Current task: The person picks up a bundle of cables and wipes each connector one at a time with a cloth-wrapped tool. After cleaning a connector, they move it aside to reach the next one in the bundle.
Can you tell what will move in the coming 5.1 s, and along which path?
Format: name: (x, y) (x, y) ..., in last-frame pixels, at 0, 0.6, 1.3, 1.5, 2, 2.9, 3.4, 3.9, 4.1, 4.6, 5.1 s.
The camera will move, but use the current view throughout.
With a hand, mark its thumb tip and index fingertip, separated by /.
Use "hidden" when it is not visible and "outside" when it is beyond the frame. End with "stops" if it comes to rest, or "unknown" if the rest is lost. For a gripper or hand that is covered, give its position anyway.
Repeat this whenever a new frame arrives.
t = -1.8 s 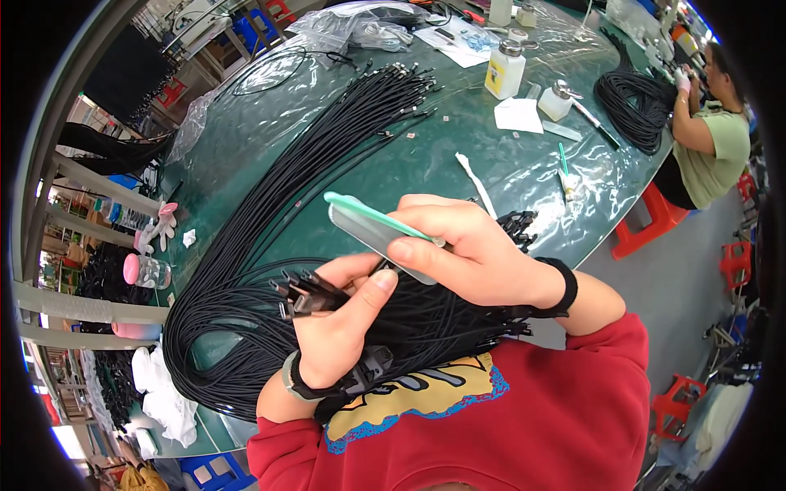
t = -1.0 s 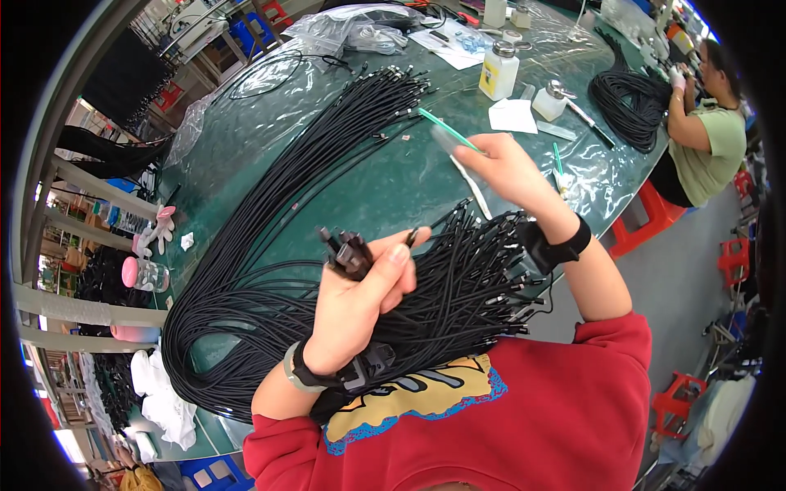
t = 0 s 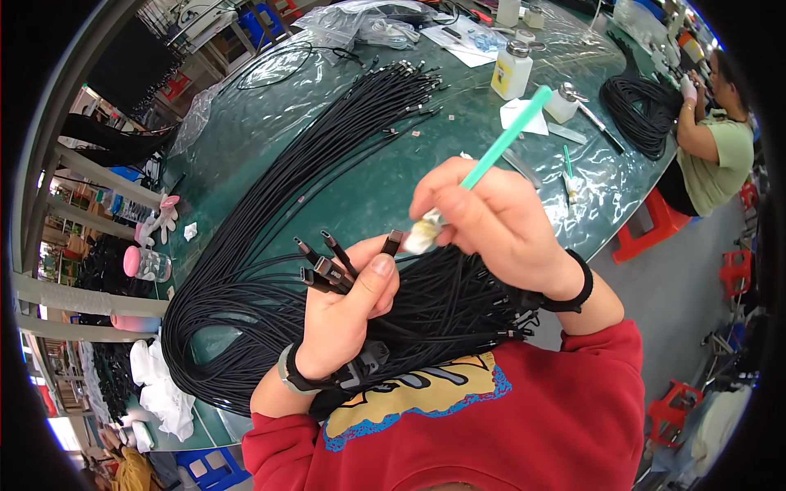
green tool with cloth-wrapped tip: (485, 163) (482, 167) (502, 170) (466, 189) (460, 176) (475, 166) (479, 173) (516, 146) (546, 135) (522, 171) (490, 176)
small bunch of black USB cables: (340, 277) (339, 282) (318, 270) (322, 278) (322, 279) (320, 282) (318, 282) (360, 246) (354, 229) (351, 269) (346, 273)
left hand: (385, 257)/(408, 237) (380, 265)/(403, 248) (387, 259)/(391, 246) (393, 266)/(387, 249) (392, 272)/(385, 252) (389, 268)/(385, 254) (389, 270)/(390, 258) (404, 220)/(422, 208) (391, 224)/(423, 208) (404, 252)/(417, 232) (397, 255)/(406, 239)
right hand: (433, 205)/(424, 215) (404, 236)/(404, 219) (425, 228)/(429, 209) (404, 235)/(403, 219) (400, 239)/(401, 227) (410, 227)/(412, 212) (407, 231)/(410, 219) (430, 197)/(435, 182) (459, 181)/(463, 163) (436, 221)/(438, 200) (427, 226)/(426, 214)

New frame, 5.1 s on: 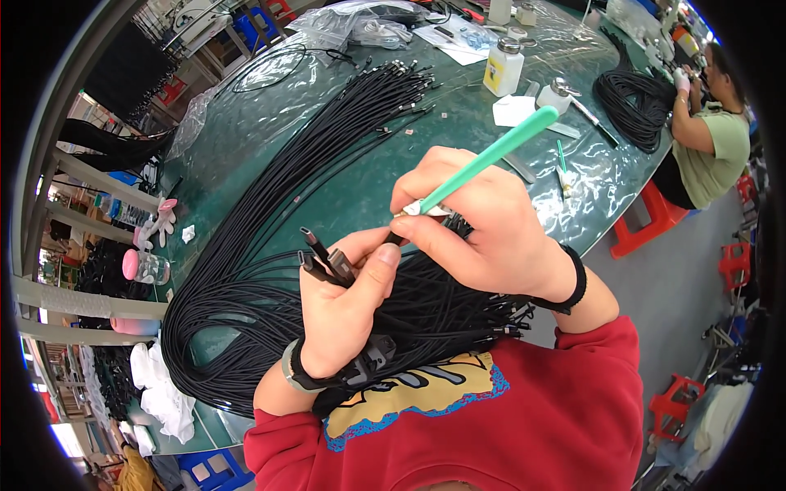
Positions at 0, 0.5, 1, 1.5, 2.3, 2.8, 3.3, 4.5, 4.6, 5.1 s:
green tool with cloth-wrapped tip: (475, 168) (496, 152) (461, 168) (465, 165) (484, 138) (518, 134) (492, 151) (491, 153) (481, 171) (480, 174)
small bunch of black USB cables: (338, 269) (335, 269) (325, 261) (325, 261) (342, 260) (360, 225) (349, 258) (328, 269) stops
left hand: (387, 250)/(396, 234) (386, 246)/(396, 230) (362, 237)/(394, 246) (365, 237)/(393, 251) (388, 243)/(406, 243) (362, 212)/(400, 206) (384, 248)/(406, 235) (387, 255)/(398, 239) (388, 255)/(391, 234) (388, 257)/(385, 234)
right hand: (415, 219)/(414, 207) (418, 202)/(419, 187) (398, 220)/(400, 208) (403, 210)/(404, 197) (417, 200)/(416, 188) (449, 191)/(449, 178) (414, 216)/(417, 203) (418, 214)/(421, 199) (408, 227)/(411, 215) (402, 222)/(405, 209)

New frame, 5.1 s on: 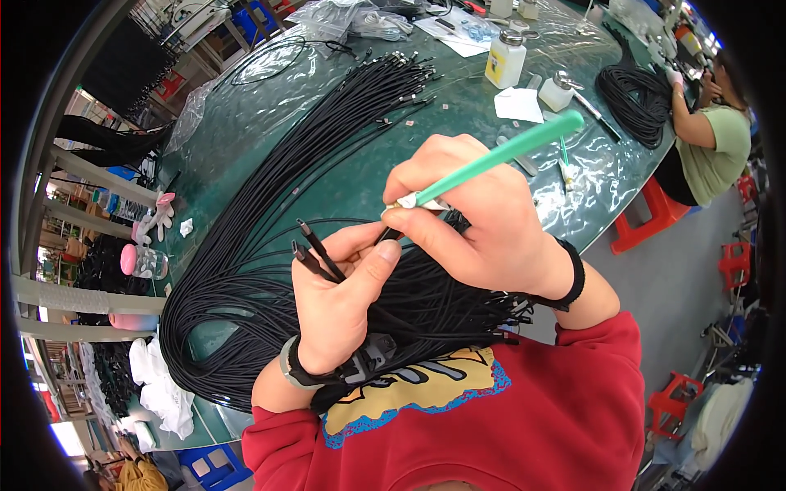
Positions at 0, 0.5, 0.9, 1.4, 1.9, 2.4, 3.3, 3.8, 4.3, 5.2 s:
green tool with cloth-wrapped tip: (484, 163) (501, 150) (493, 142) (531, 137) (507, 140) (492, 145) (473, 167) (451, 137) (465, 143) (492, 108)
small bunch of black USB cables: (329, 266) (344, 275) (349, 266) (351, 228) (335, 259) (334, 263) (337, 258) (333, 261) (332, 258) (330, 253)
left hand: (388, 248)/(386, 225) (381, 247)/(376, 219) (378, 241)/(375, 218) (367, 203)/(397, 187) (374, 228)/(398, 209) (382, 244)/(398, 225) (366, 230)/(396, 239) (365, 231)/(393, 244) unknown
right hand: (403, 212)/(406, 198) (413, 206)/(415, 195) (412, 211)/(415, 199) (438, 179)/(442, 161) (422, 202)/(422, 183) (409, 210)/(411, 196) (403, 216)/(405, 203) (395, 207)/(397, 193) (407, 206)/(407, 193) (469, 146)/(462, 144)

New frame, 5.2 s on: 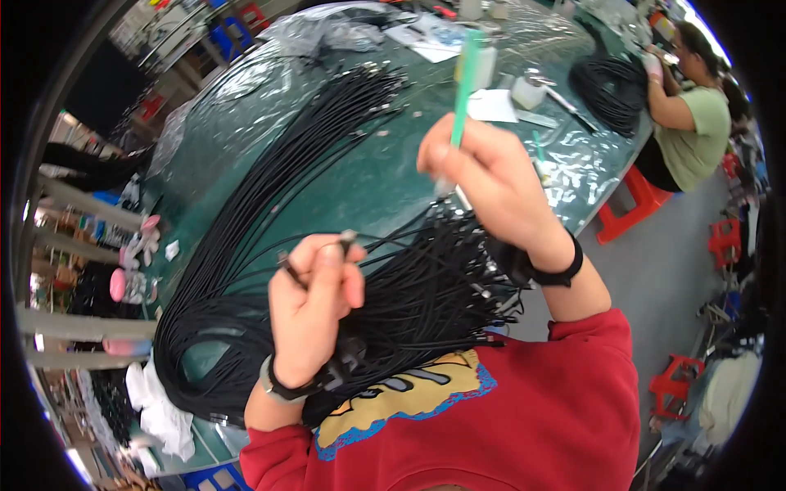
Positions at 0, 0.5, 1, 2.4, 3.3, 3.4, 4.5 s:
green tool with cloth-wrapped tip: (461, 113) (482, 144) (385, 245) (385, 233) (494, 154) (494, 161) (517, 127)
flat grey metal file: (502, 168) (505, 169) (384, 242) (373, 233) hidden hidden hidden
small bunch of black USB cables: (309, 268) (322, 267) (330, 282) (312, 279) (325, 272) (326, 273) (329, 235)
left hand: (336, 244)/(361, 250) (356, 248)/(380, 254) (370, 261)/(394, 267) (348, 251)/(375, 256) (371, 256)/(395, 238) (372, 256)/(396, 237) (365, 215)/(379, 182)
right hand: (440, 152)/(433, 152) (495, 155)/(501, 151) (396, 247)/(384, 232) (394, 237)/(380, 216) (451, 161)/(439, 194) (441, 177)/(431, 202) (459, 158)/(451, 146)

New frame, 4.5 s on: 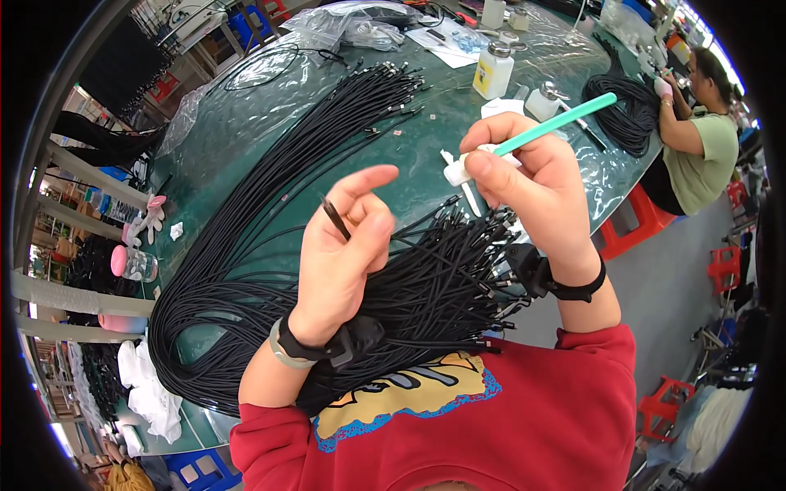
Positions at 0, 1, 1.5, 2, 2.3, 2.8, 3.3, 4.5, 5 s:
green tool with cloth-wrapped tip: (532, 134) (488, 149) (475, 178) (468, 169) (490, 160) (482, 165) (474, 184) (470, 201) (484, 167)
small bunch of black USB cables: (340, 225) (374, 247) (366, 243) (375, 247) (373, 237) (375, 232) (374, 237) (363, 245) (363, 231)
left hand: (378, 208)/(393, 177) (368, 259)/(387, 242) (361, 255)/(385, 244) (367, 258)/(389, 249) (370, 248)/(374, 227) (358, 227)/(384, 247) (367, 244)/(394, 252) (342, 242)/(369, 269) (346, 230)/(381, 246)
right hand: (475, 159)/(466, 148) (408, 210)/(408, 196) (402, 231)/(402, 218) (400, 217)/(399, 207) (414, 212)/(414, 195) (420, 212)/(417, 198) (399, 217)/(399, 204) (389, 235)/(388, 223) (401, 213)/(401, 199)

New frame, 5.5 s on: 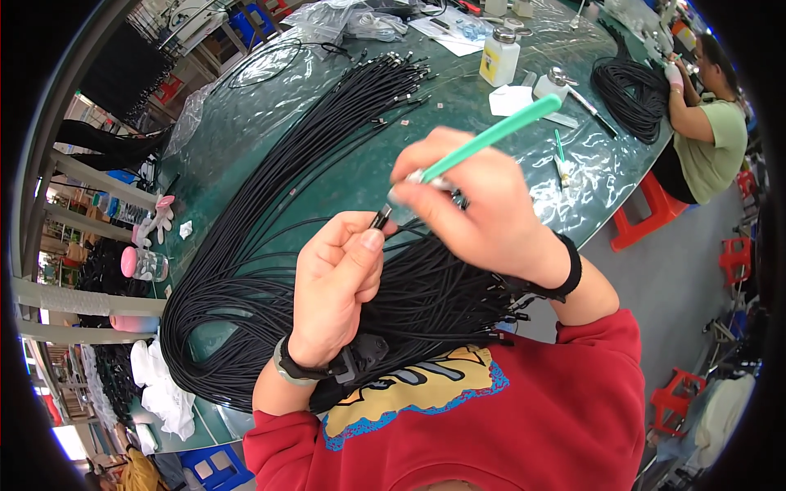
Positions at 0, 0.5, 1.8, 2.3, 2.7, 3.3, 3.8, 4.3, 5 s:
green tool with cloth-wrapped tip: (476, 145) (490, 161) (452, 82) (374, 125) (309, 101) (393, 87) (581, 37) (489, 104) (436, 112)
small bunch of black USB cables: (378, 223) (374, 229) (348, 260) (348, 260) (348, 260) hidden hidden hidden hidden
small bunch of black USB cables: hidden hidden (306, 148) (294, 130) (273, 183) (362, 142) (512, 211) (515, 180) (465, 176)
left hand: (374, 235)/(390, 230) (374, 240)/(381, 228) (269, 209)/(256, 184) (255, 170)/(254, 178) (266, 219)/(264, 221) (391, 228)/(402, 239) (519, 253)/(519, 281) (538, 190)/(533, 214) (505, 169)/(520, 197)
right hand: (406, 202)/(405, 189) (411, 202)/(410, 190) (464, 96)/(450, 95) (364, 138)/(363, 137) (283, 123)/(285, 140) (337, 118)/(343, 127) (566, 58)/(532, 81) (524, 96)/(493, 119) (456, 112)/(456, 127)

